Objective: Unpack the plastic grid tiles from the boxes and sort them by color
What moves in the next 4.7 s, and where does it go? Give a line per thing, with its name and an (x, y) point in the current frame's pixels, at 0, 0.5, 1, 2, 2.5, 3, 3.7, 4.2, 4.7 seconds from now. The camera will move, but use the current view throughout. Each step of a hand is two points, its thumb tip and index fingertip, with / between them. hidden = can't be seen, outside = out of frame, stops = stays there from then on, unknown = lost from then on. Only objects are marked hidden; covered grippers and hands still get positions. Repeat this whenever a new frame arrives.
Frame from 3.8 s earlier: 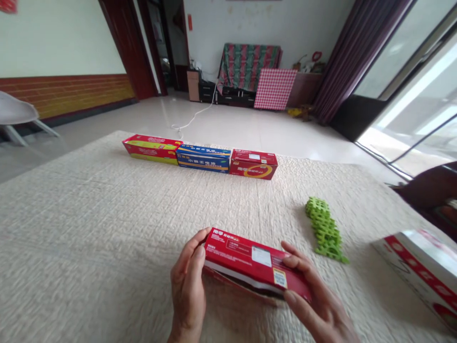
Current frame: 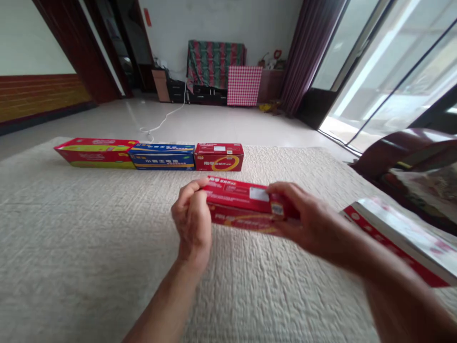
red battery box: (245, 206) (274, 158) (271, 163) (268, 161) stops
white and red cardboard box: (403, 238) (403, 238) (403, 238) (437, 232) outside (222, 311) (194, 278) (200, 280) (205, 279)
left hand: (203, 194)/(207, 182) (253, 151)/(259, 148) (252, 160)/(256, 157) (303, 249)/(321, 244) (353, 240)/(347, 216) (187, 259)/(189, 235) (185, 296)/(187, 239) (183, 292)/(189, 238) (186, 294)/(184, 238)
right hand: (279, 219)/(269, 197) (289, 162)/(285, 150) (284, 164)/(283, 147) (411, 226)/(417, 224) (409, 271)/(408, 247) (256, 300)/(252, 268) (256, 297)/(251, 252) (258, 303)/(251, 248) (257, 293)/(259, 248)

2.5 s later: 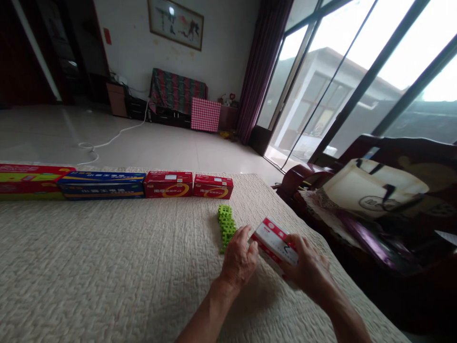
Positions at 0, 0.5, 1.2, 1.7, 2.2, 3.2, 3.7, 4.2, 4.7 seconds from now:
white and red cardboard box: (275, 248) (141, 300) (129, 293) (133, 293) (135, 291) (125, 301) (131, 304) (124, 304) (140, 298)
left hand: (253, 243)/(253, 227) (118, 288)/(125, 264) (113, 330)/(122, 268) (111, 326)/(124, 268) (114, 325)/(117, 269) (118, 314)/(111, 266) (104, 302)/(120, 271) (89, 303)/(111, 272) (105, 309)/(122, 282)
right hand: (284, 259)/(284, 243) (179, 308)/(178, 281) (182, 306)/(181, 268) (182, 310)/(181, 265) (182, 302)/(187, 263) (194, 274)/(202, 260) (171, 300)/(199, 257) (199, 280)/(201, 263) (196, 286)/(200, 278)

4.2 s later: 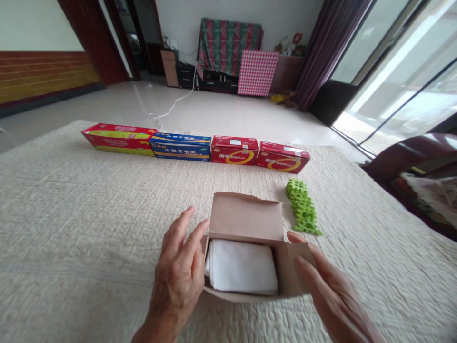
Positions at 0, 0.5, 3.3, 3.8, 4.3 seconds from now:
white and red cardboard box: (245, 262) (246, 260) (240, 246) stops
left hand: (196, 243)/(208, 223) (208, 252)/(218, 234) (200, 248)/(215, 227) stops
right hand: (296, 256)/(286, 237) (287, 260)/(287, 253) (299, 226)/(321, 222) (298, 231)/(314, 228) (299, 214)/(313, 214)

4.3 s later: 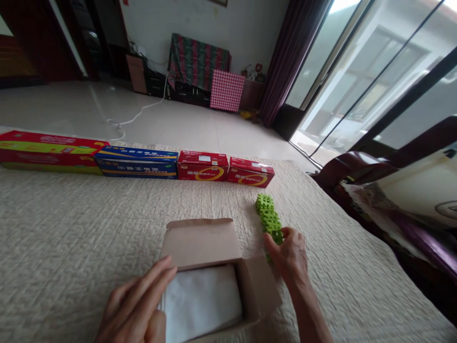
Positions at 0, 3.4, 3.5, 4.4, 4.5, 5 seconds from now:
green square frame tile: (277, 237) (183, 297) stops

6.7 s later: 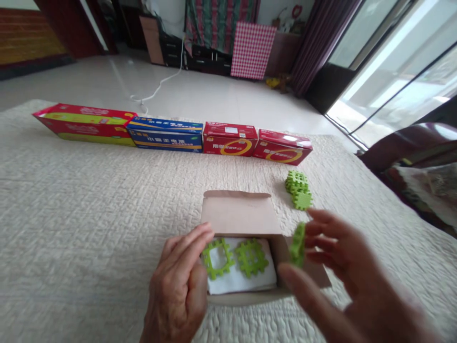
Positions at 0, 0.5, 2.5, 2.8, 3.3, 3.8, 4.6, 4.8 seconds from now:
green square frame tile: (274, 223) (219, 257) (223, 263) stops
solid green square tile: (302, 200) (302, 200) (306, 200) (296, 242) (262, 253) (263, 264) (261, 264) (256, 260)

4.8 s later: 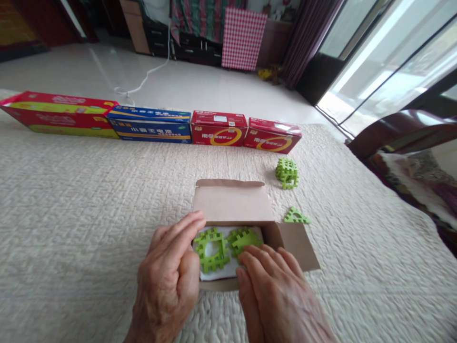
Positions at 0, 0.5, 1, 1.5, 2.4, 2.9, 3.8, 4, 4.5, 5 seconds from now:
green square frame tile: (289, 179) (289, 179) (293, 179) (316, 211) (209, 249) stops
left hand: (188, 246)/(208, 224) (189, 247)/(207, 223) (192, 242)/(207, 223) (190, 242)/(206, 223) (187, 240)/(203, 221) (187, 241)/(205, 223) (189, 242)/(203, 221) (189, 242)/(203, 223) (189, 243)/(203, 223) (179, 241)/(193, 219)
right hand: (245, 270)/(237, 262) (280, 268)/(262, 257) (282, 182)/(299, 175) (293, 223)/(315, 213) (209, 266)/(222, 258) (221, 259)/(219, 271) unknown

